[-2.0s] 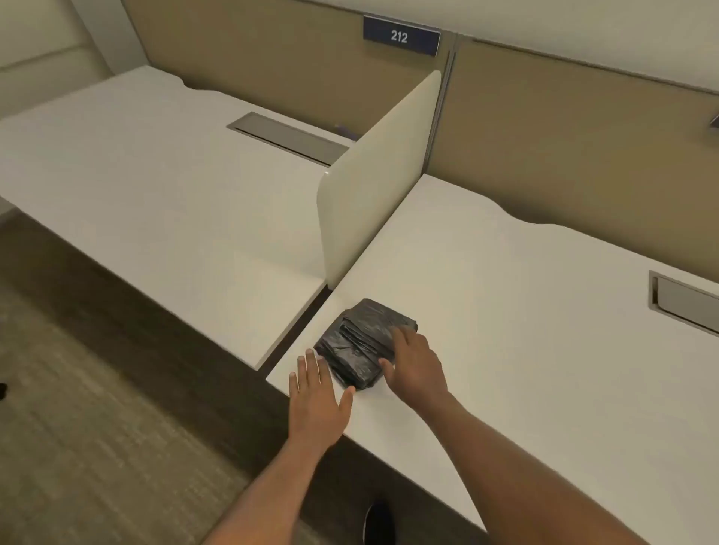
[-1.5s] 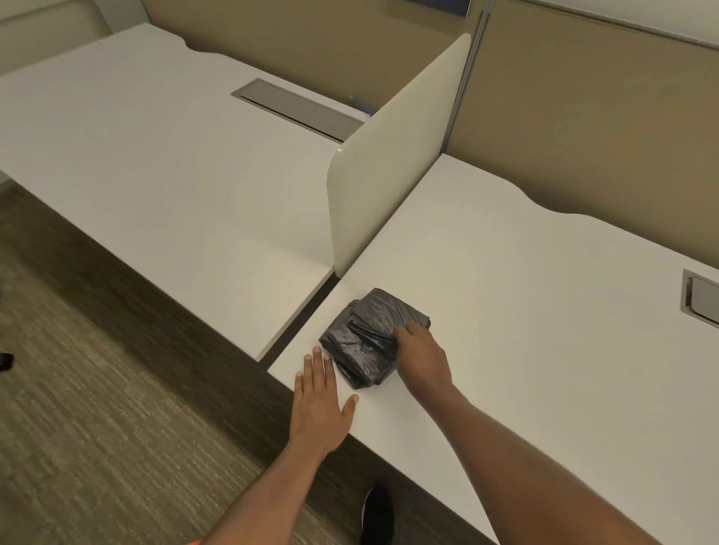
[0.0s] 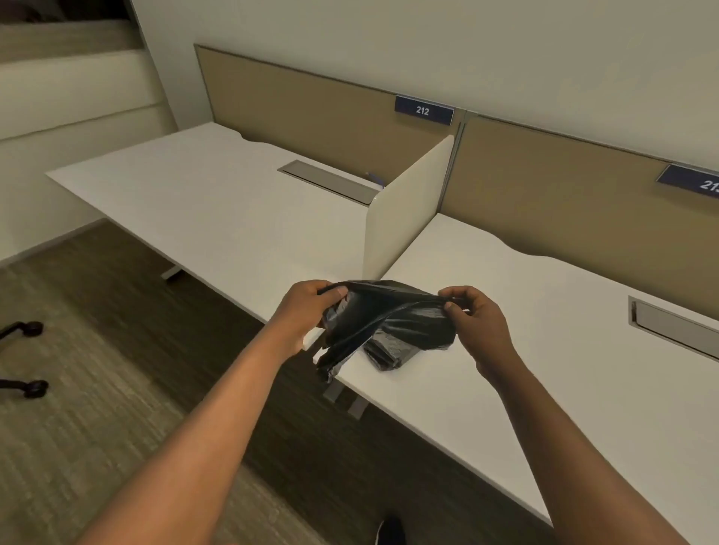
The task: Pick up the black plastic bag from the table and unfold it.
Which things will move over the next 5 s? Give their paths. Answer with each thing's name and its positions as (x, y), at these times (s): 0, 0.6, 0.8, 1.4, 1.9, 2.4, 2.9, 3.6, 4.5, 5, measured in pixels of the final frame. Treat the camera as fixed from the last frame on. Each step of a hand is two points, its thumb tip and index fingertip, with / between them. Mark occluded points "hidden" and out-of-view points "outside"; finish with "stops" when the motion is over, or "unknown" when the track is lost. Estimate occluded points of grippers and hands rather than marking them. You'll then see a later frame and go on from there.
black plastic bag: (382, 317) (334, 375) (344, 385) (369, 371) (368, 430) (387, 515) outside outside (338, 539) outside
left hand: (343, 287)/(348, 294) (368, 293)/(364, 304) (361, 313)/(361, 314) (328, 324)/(319, 346) (376, 379)/(351, 338) (410, 451)/(389, 427) outside/(382, 519) (371, 518)/(385, 539) outside (360, 539)/(322, 434)
right hand: (449, 304)/(440, 296) (342, 326)/(353, 310) (371, 324)/(365, 323) (421, 317)/(406, 320) (393, 341)/(400, 340) (450, 425)/(448, 431) (474, 512)/(466, 520) outside (499, 477)/(483, 466) outside

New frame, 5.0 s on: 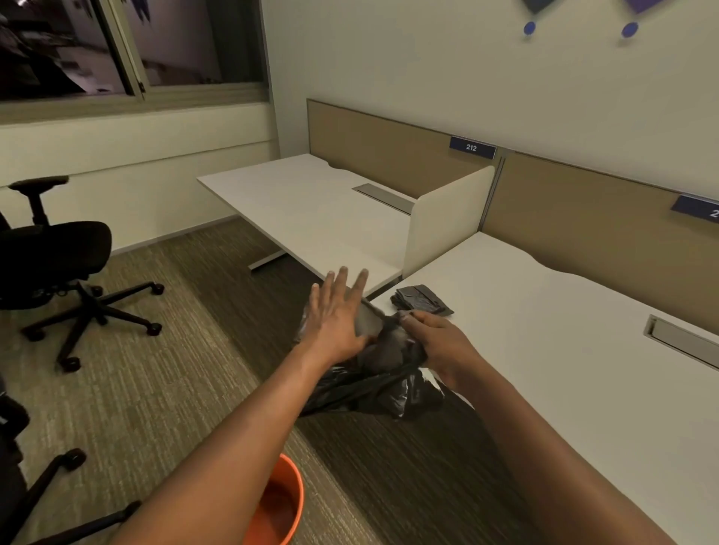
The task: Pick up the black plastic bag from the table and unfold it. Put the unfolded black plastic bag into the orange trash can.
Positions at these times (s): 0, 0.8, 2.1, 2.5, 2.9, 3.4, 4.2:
black plastic bag: (373, 365) (345, 363) (268, 366) (250, 420) (210, 438) (200, 467) (251, 441)
left hand: (373, 336)/(362, 271) (264, 311)/(276, 302) (235, 402)/(238, 393) (184, 367)/(187, 359) (197, 355)/(193, 361) (225, 404)/(213, 377) (166, 411)/(172, 402)
right hand: (400, 316)/(389, 324) (438, 388)/(438, 397) (310, 424)/(309, 422) (337, 390)/(327, 398) (240, 414)/(282, 382) (241, 373)/(236, 374) (310, 406)/(302, 401)

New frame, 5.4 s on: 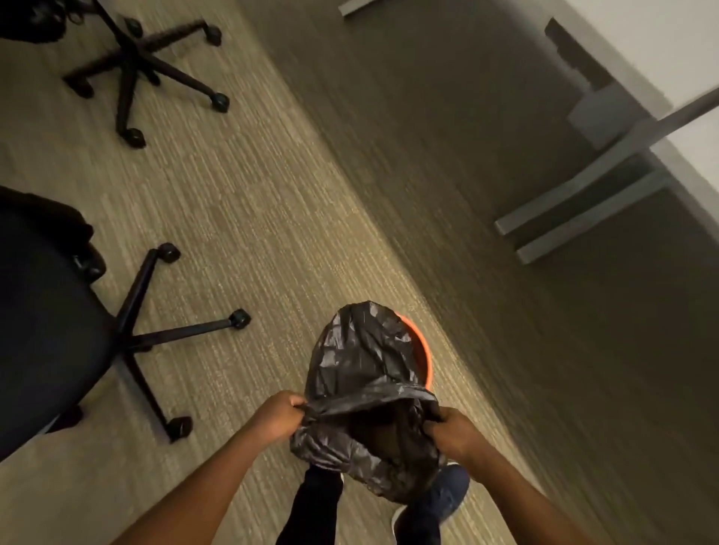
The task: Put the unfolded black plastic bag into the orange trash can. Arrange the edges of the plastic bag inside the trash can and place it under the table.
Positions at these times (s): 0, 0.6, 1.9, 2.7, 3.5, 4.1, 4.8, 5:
black plastic bag: (366, 402) (371, 414) (377, 349) (374, 356) (374, 370) stops
left hand: (303, 416)/(316, 420) (295, 375)/(303, 369) (321, 305)/(321, 319) (307, 364)/(310, 365) (312, 400)/(315, 397) (319, 406)/(325, 402) (318, 383)/(328, 381) (319, 380)/(331, 386)
right hand: (428, 428)/(419, 432) (444, 382)/(438, 385) (429, 310)/(434, 329) (429, 383)/(433, 384) (412, 418)/(416, 431) (413, 417)/(410, 415) (417, 382)/(415, 388) (416, 384)/(412, 396)

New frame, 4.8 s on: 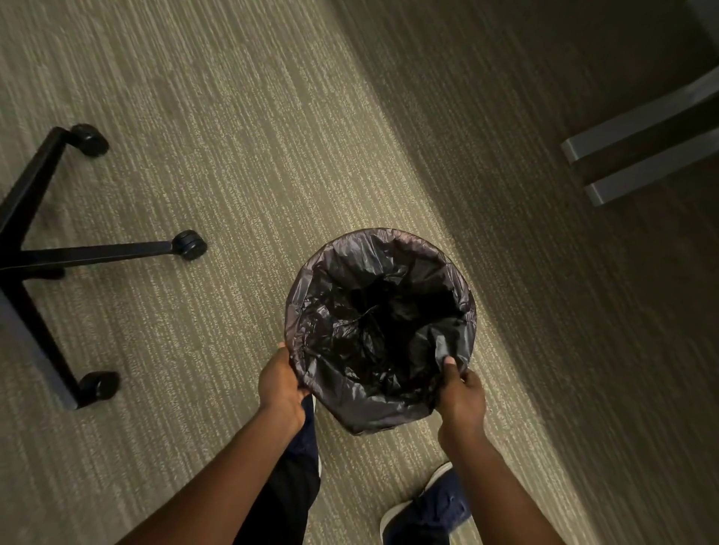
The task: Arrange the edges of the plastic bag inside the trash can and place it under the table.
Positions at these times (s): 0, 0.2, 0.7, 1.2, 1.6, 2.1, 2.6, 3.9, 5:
black plastic bag: (381, 328) (380, 330) (376, 328) (377, 326) (376, 323) (375, 319) (375, 321) (383, 308) (375, 328)
left hand: (290, 345)/(306, 344) (293, 341)/(311, 350) (335, 359)/(326, 366) (313, 401)/(320, 383) (312, 389)/(317, 369) (281, 340)/(299, 339) (282, 305)/(288, 309) (286, 308)/(294, 301) (320, 363)/(316, 367)
right hand: (448, 357)/(441, 365) (448, 360)/(437, 377) (410, 382)/(426, 387) (394, 403)/(392, 397) (386, 427)/(391, 414) (462, 361)/(439, 358) (463, 302)/(461, 302) (352, 330)/(356, 323) (443, 335)/(449, 324)

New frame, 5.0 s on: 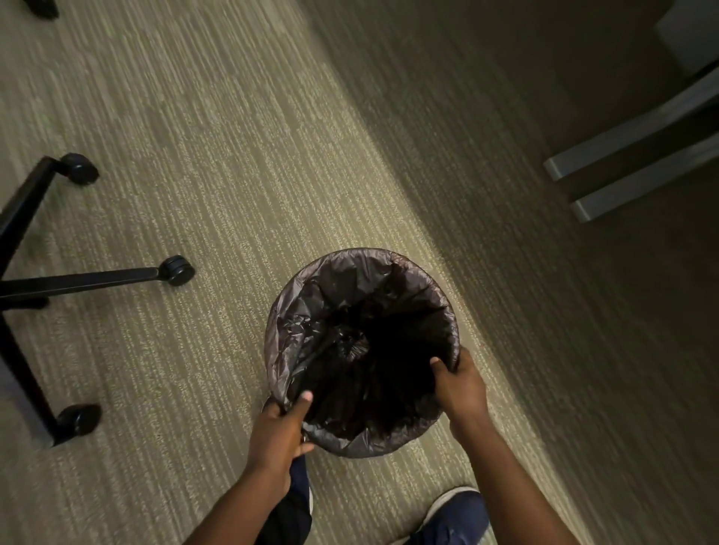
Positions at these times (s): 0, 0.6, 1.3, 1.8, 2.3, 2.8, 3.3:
black plastic bag: (363, 352) (392, 342) (556, 301) (536, 238) (569, 249) outside outside
orange trash can: (363, 354) (391, 345) (540, 305) (524, 248) (559, 255) (714, 237) outside
left hand: (306, 391)/(303, 395) (306, 415)/(306, 391) (474, 432)/(470, 381) (451, 261)/(460, 296) (522, 300)/(512, 281) (668, 248)/(658, 240) outside/(707, 226)
right hand: (433, 357)/(439, 346) (470, 387)/(469, 374) (658, 379)/(653, 365) (621, 317)/(617, 310) (640, 304)/(633, 303) outside outside

